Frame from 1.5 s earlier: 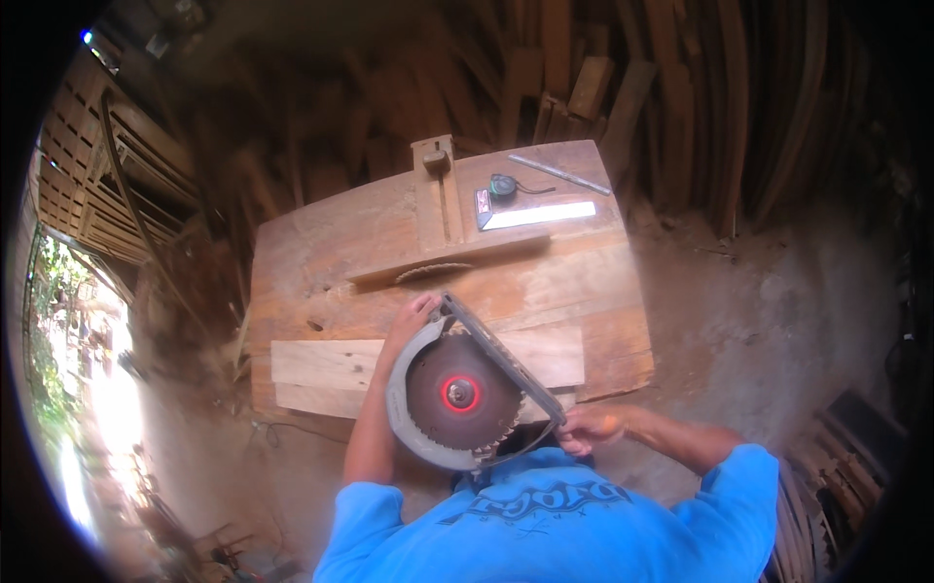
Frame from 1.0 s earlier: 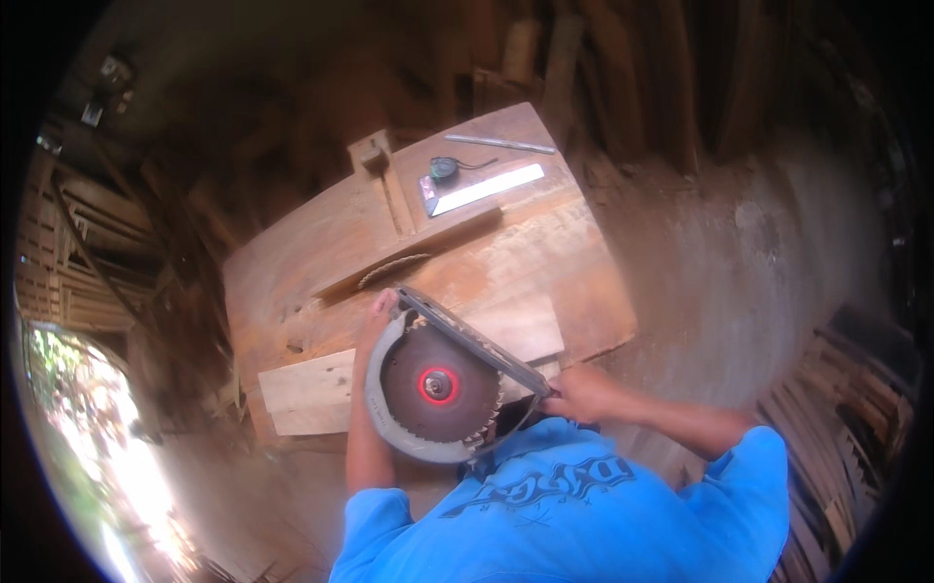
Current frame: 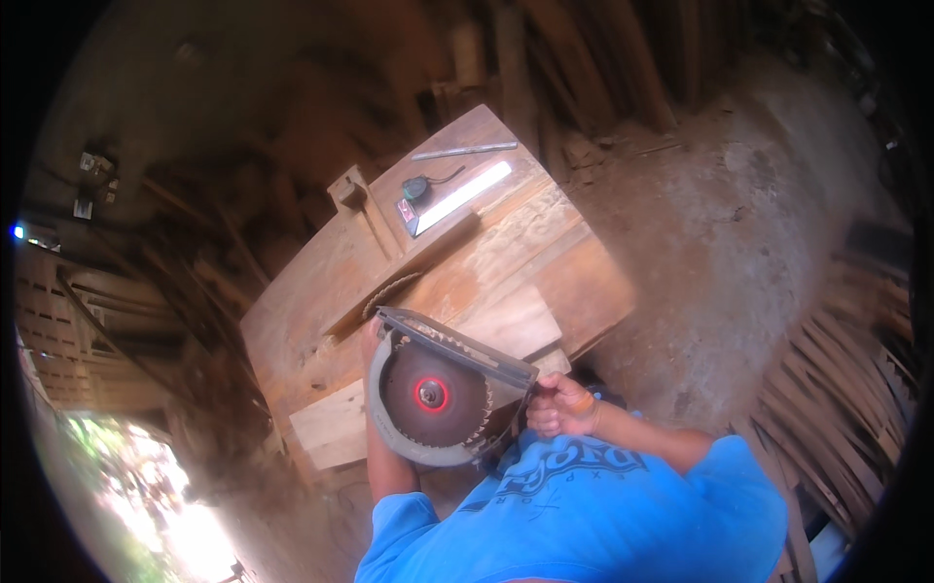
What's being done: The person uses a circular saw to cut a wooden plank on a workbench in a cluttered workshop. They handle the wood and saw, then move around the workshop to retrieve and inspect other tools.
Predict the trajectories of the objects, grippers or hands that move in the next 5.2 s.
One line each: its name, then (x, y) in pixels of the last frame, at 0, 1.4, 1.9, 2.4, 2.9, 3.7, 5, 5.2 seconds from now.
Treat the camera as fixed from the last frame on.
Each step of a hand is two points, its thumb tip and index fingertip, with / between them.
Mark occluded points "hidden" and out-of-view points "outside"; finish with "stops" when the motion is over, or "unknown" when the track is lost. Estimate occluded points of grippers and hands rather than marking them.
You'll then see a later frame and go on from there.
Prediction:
right hand: (542, 375)/(550, 405) (540, 376)/(540, 403) (535, 393)/(544, 399) (540, 377)/(534, 395) (533, 394)/(543, 379) (538, 390)/(545, 389) stops

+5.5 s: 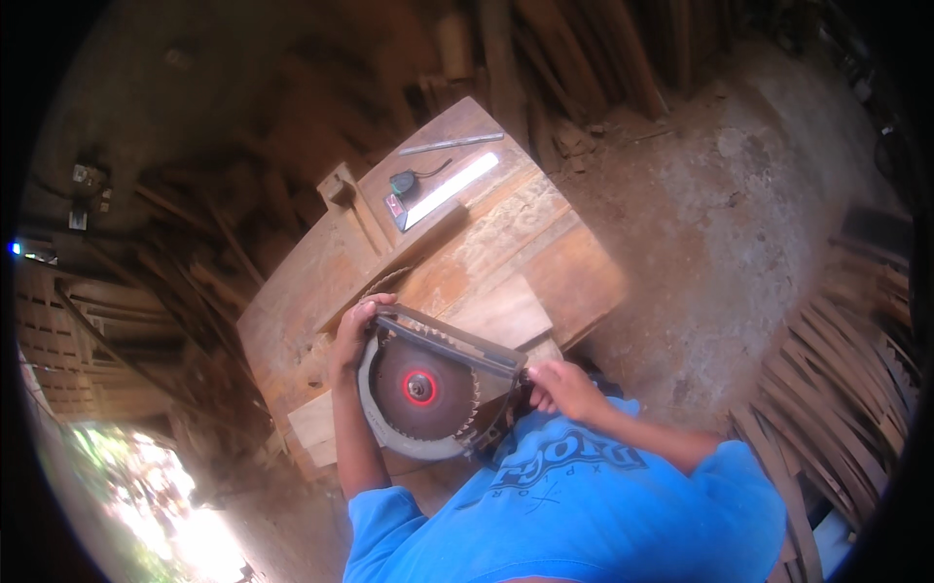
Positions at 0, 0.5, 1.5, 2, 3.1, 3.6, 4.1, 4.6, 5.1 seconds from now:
left hand: (370, 303)/(391, 298) (370, 304)/(388, 299) (370, 303)/(391, 297) (363, 296)/(387, 300) (349, 308)/(384, 293) (355, 305)/(387, 298) (368, 311)/(381, 305) (358, 312)/(375, 304) (355, 308)/(386, 293)
right hand: (529, 378)/(530, 378) (524, 388)/(532, 372) (524, 373)/(528, 379) (527, 387)/(534, 368) (523, 390)/(524, 347) (518, 389)/(524, 354) (525, 390)/(533, 361) (519, 385)/(526, 371) (520, 384)/(529, 377)

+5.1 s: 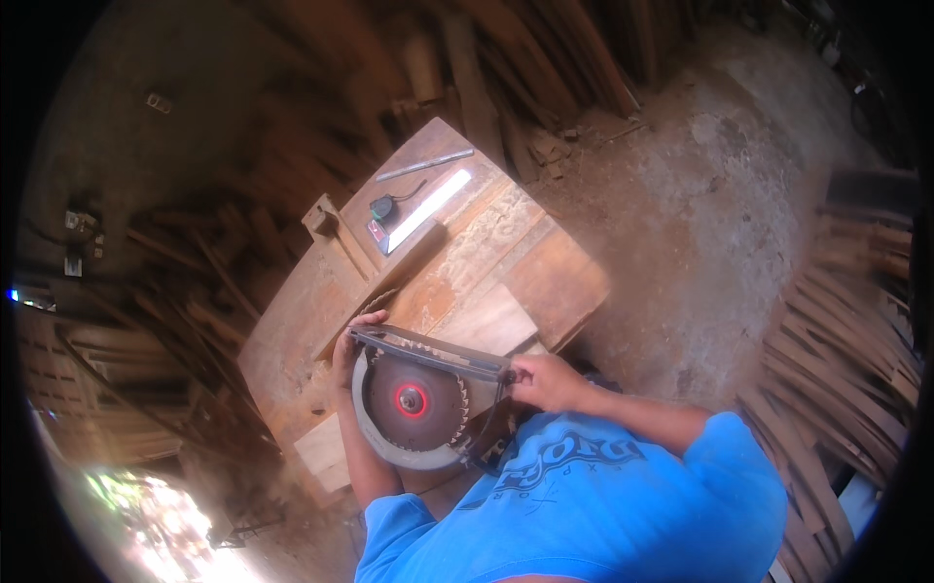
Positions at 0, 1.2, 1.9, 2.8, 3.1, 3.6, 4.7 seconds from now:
left hand: (344, 331)/(374, 315) (347, 330)/(374, 326) (343, 334)/(377, 321) (353, 339)/(367, 335) (360, 339)/(365, 330) (352, 338)/(365, 335) (360, 339)/(371, 339)

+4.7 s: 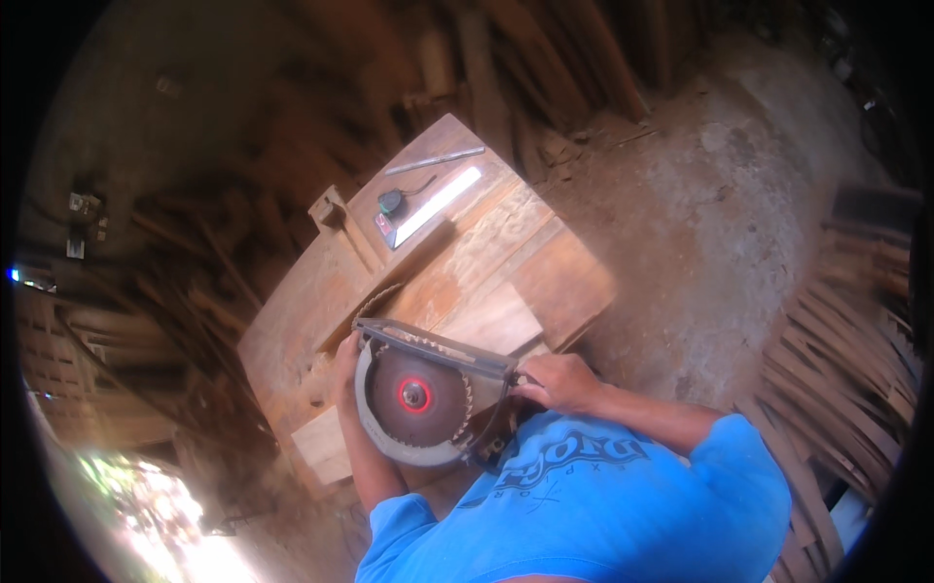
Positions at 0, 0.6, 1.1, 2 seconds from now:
left hand: (363, 332)/(374, 333) (362, 338)/(379, 333) (367, 324)/(383, 328) (377, 315)/(386, 333)
right hand: (516, 391)/(526, 375) (521, 364)/(514, 396) (521, 393)/(532, 368) (524, 394)/(539, 370)

